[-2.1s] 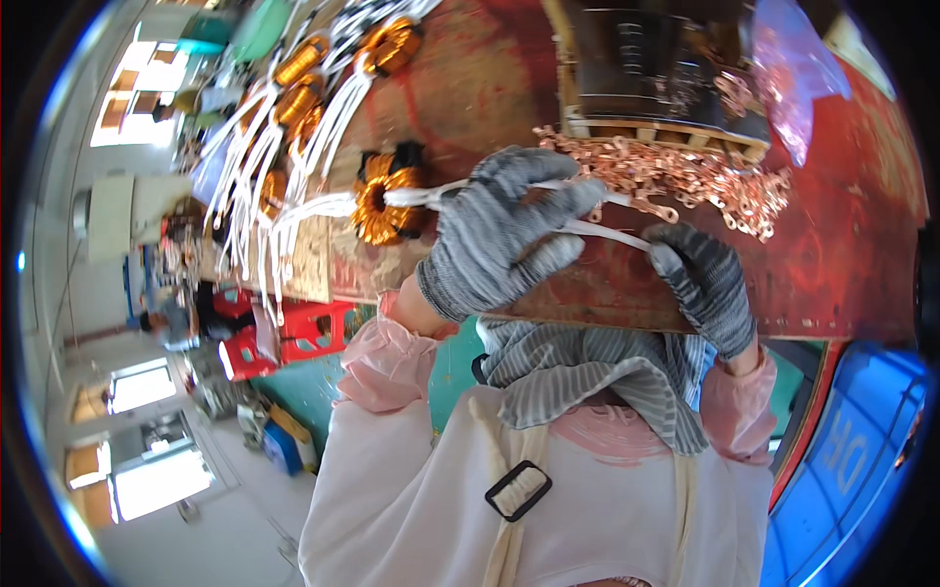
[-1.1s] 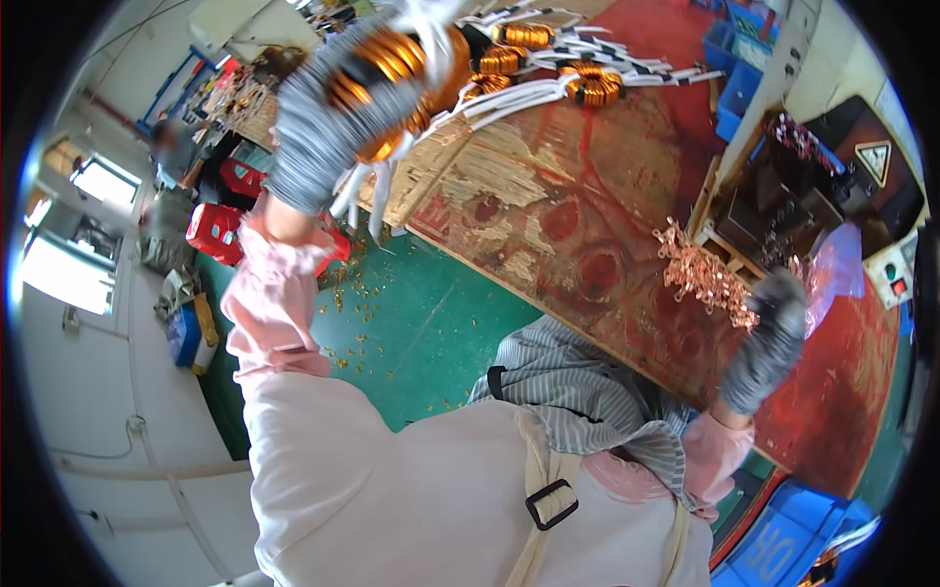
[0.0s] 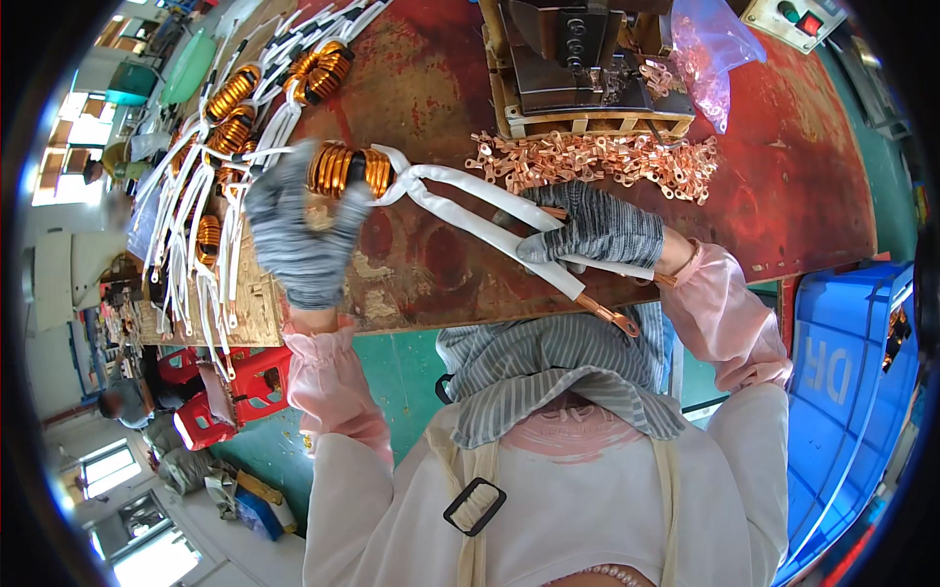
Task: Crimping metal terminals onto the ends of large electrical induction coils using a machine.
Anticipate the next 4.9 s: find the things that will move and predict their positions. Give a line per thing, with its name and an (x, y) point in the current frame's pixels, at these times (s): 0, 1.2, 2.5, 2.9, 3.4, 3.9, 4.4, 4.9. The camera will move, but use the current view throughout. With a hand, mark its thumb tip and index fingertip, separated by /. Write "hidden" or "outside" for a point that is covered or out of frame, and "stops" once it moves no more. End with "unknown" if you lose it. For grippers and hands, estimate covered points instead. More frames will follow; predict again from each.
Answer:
copper toroidal coil with white leads: (348, 172) (390, 205) (394, 213) (399, 214) (390, 219) (390, 210) (387, 184) (367, 173)
copper ring terminal: hidden hidden hidden (580, 245) (568, 245) (571, 230) (577, 196) (583, 159)
left hand: (345, 171)/(297, 147) (514, 247)/(508, 217) (552, 254)/(553, 236) (552, 252)/(556, 234) (549, 256)/(553, 231) (380, 263)/(388, 206) (355, 213)/(402, 146) (522, 154)/(520, 122)
right hand: (527, 257)/(515, 235) (570, 214)/(563, 248) (601, 227)/(591, 212) (594, 246)/(578, 235) (584, 249)/(570, 236) (587, 227)/(575, 218) (599, 143)/(586, 135) (599, 146)/(586, 134)

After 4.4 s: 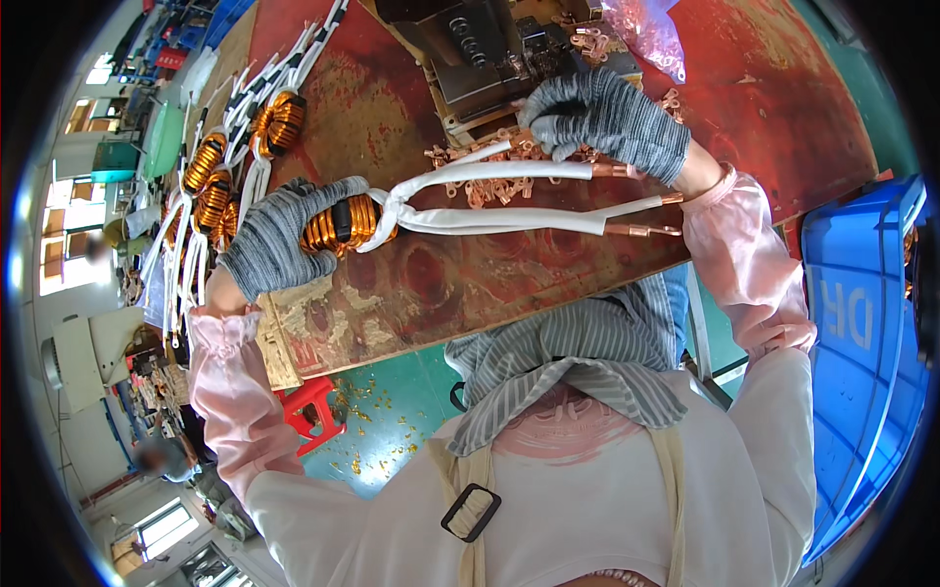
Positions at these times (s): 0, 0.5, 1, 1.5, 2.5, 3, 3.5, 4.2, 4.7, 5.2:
copper toroidal coil with white leads: (342, 225) (319, 221) (308, 202) (311, 180) (320, 154) (311, 167) (317, 188) (351, 195) (364, 188) (375, 186)
copper ring terminal: (528, 189) (523, 150) (516, 110) (521, 71) (511, 55) (499, 65) (533, 126) hidden hidden hidden
left hand: (327, 255)/(353, 183) (463, 161)/(455, 130) (448, 145)/(453, 125) (441, 120)/(451, 97) (423, 102)/(415, 103) (424, 102)/(416, 101) (452, 148)/(456, 130) (587, 298)/(608, 272) (597, 272)/(623, 258) (618, 210)/(656, 180)
right hand: (537, 129)/(525, 123) (537, 132)/(525, 122) (539, 106)/(527, 95) (538, 60)/(523, 51) (527, 49)/(520, 48) (543, 25)/(542, 25) (632, 66)/(594, 114) (639, 264)/(633, 272) (651, 162)/(653, 149) (671, 164)/(664, 151)

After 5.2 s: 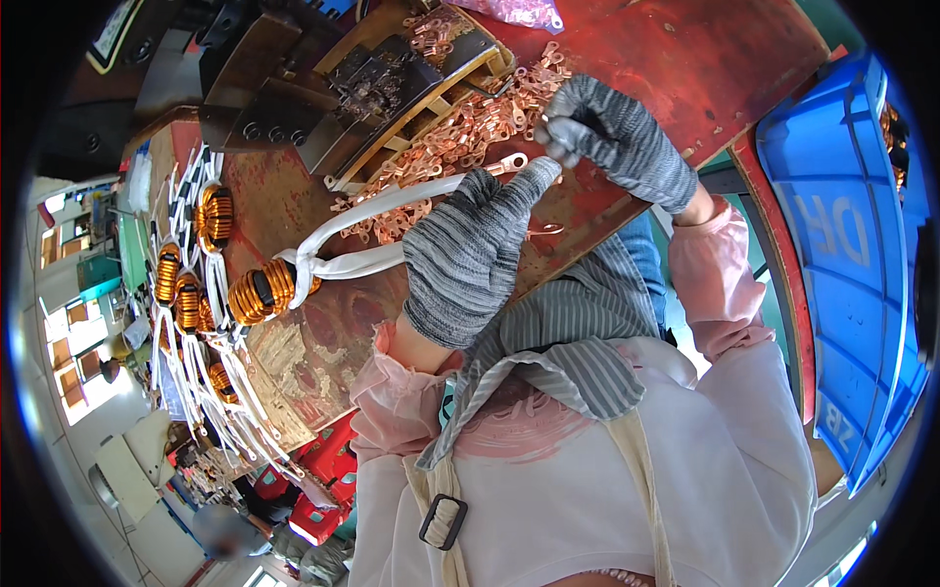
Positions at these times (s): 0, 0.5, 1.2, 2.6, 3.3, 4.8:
copper toroidal coil with white leads: (267, 291) (275, 286) (256, 298) (241, 323) (229, 326) (238, 305)
copper ring terminal: hidden (558, 176) (555, 199) (408, 155) (394, 147) (356, 97)
left hand: (512, 211)/(541, 165) (527, 209)/(526, 183) (508, 238)/(516, 193) (263, 320)/(230, 321) (357, 231)/(354, 194) (299, 194)/(295, 170)
right hand: (561, 135)/(552, 122) (581, 174)/(560, 164) (578, 202)/(569, 184) (421, 147)/(414, 142) (407, 138)/(401, 131) (368, 80)/(360, 81)

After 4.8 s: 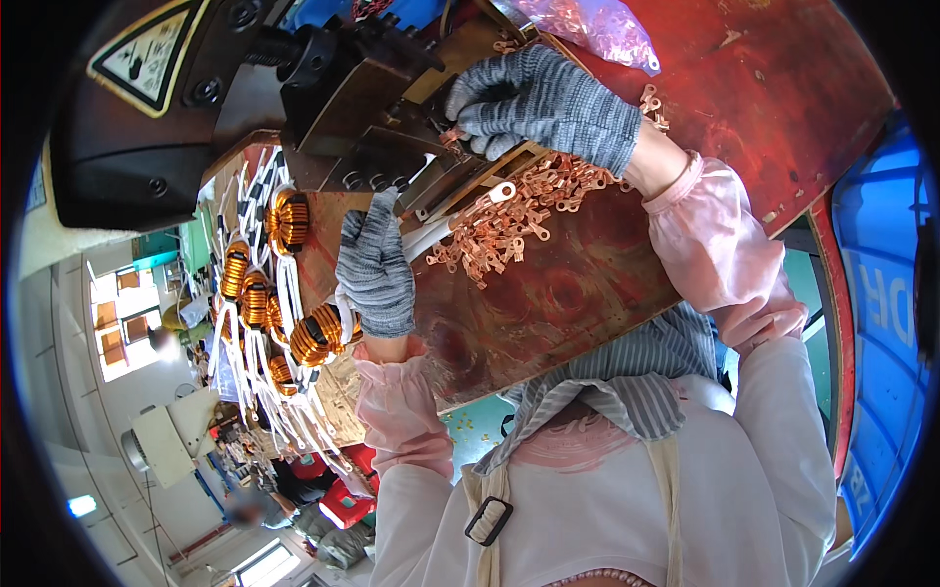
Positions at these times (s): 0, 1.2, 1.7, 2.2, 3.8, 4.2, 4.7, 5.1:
copper toroidal coil with white leads: (322, 333) (324, 342) (326, 355) (304, 355) (361, 379) (339, 378) (336, 336) (334, 326)
copper ring terminal: (452, 135) (499, 190) (530, 235) (537, 233) (512, 256) (474, 201) (462, 179) (469, 157)
left hand: (386, 222)/(381, 197) (451, 237)/(445, 204) (516, 254)/(509, 224) (399, 312)/(364, 248) (425, 338)/(427, 325) (397, 307)/(390, 312) (410, 245)/(402, 214) (409, 226)/(407, 196)
right hand: (465, 119)/(455, 117) (513, 180)/(496, 165) (551, 237)/(535, 213) (560, 230)/(546, 215) (528, 243)/(519, 233) (490, 189)/(476, 179) (477, 163)/(463, 157) (483, 143)/(466, 136)

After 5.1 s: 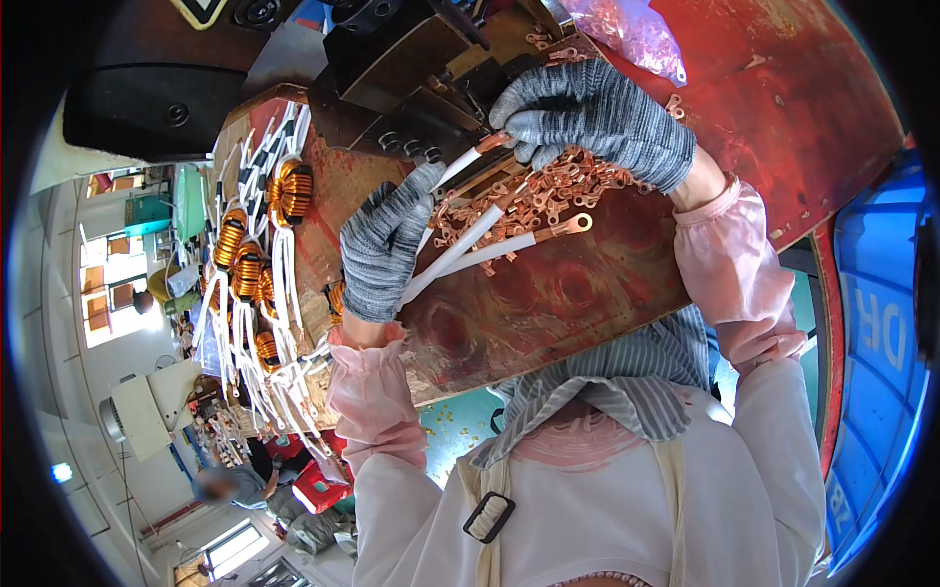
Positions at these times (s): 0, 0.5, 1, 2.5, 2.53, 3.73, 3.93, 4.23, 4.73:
copper toroidal coil with white leads: (339, 299) (355, 296) (353, 321) (273, 323) (273, 319) (276, 327) (278, 327) (275, 334) (326, 359)
copper ring terminal: (501, 139) (529, 154) (548, 166) (482, 126) (483, 124) hidden hidden (490, 131) (595, 194)
left hand: (425, 205)/(427, 173) (462, 214)/(465, 180) (390, 329)/(350, 310) (281, 349)/(267, 305) (282, 349)/(267, 306) (290, 346)/(270, 307) (290, 346)/(270, 307) (292, 355)/(266, 325) (340, 362)/(323, 340)
right hand: (518, 127)/(498, 119) (547, 145)/(528, 136) (564, 161)/(553, 149) (506, 110)/(492, 102) (504, 109)/(491, 103) (516, 71)/(515, 71) (523, 67)/(511, 57) (557, 75)/(541, 73) (630, 233)/(603, 199)

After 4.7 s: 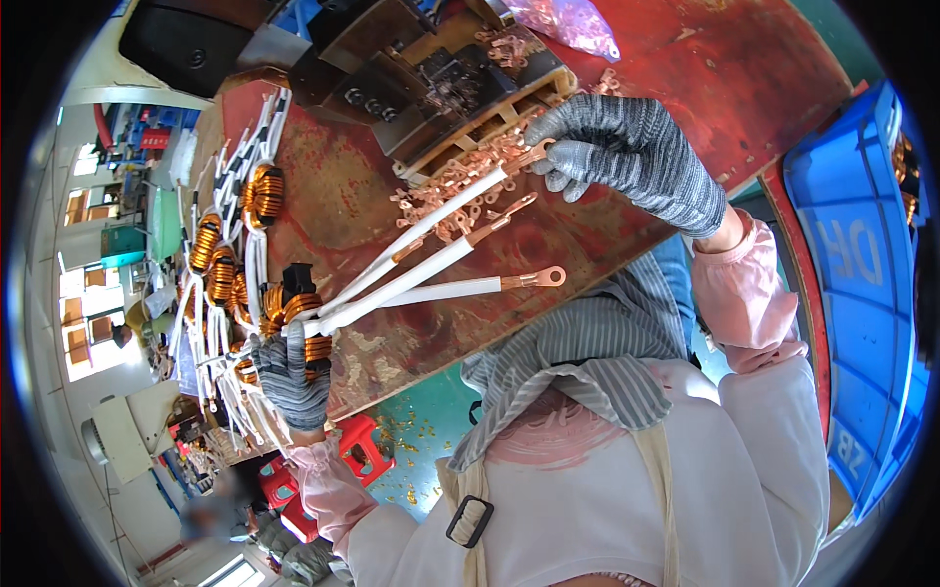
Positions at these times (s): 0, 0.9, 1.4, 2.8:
copper toroidal coil with white leads: (294, 320) (350, 305) (348, 303) (349, 310)
copper ring terminal: (539, 150) (588, 193) (588, 198) (603, 214)
left hand: (311, 350)/(293, 320) (370, 341)/(358, 309) unknown
right hand: (565, 158)/(540, 138) (604, 204)/(590, 181) (595, 218)/(591, 187) (633, 203)/(633, 189)

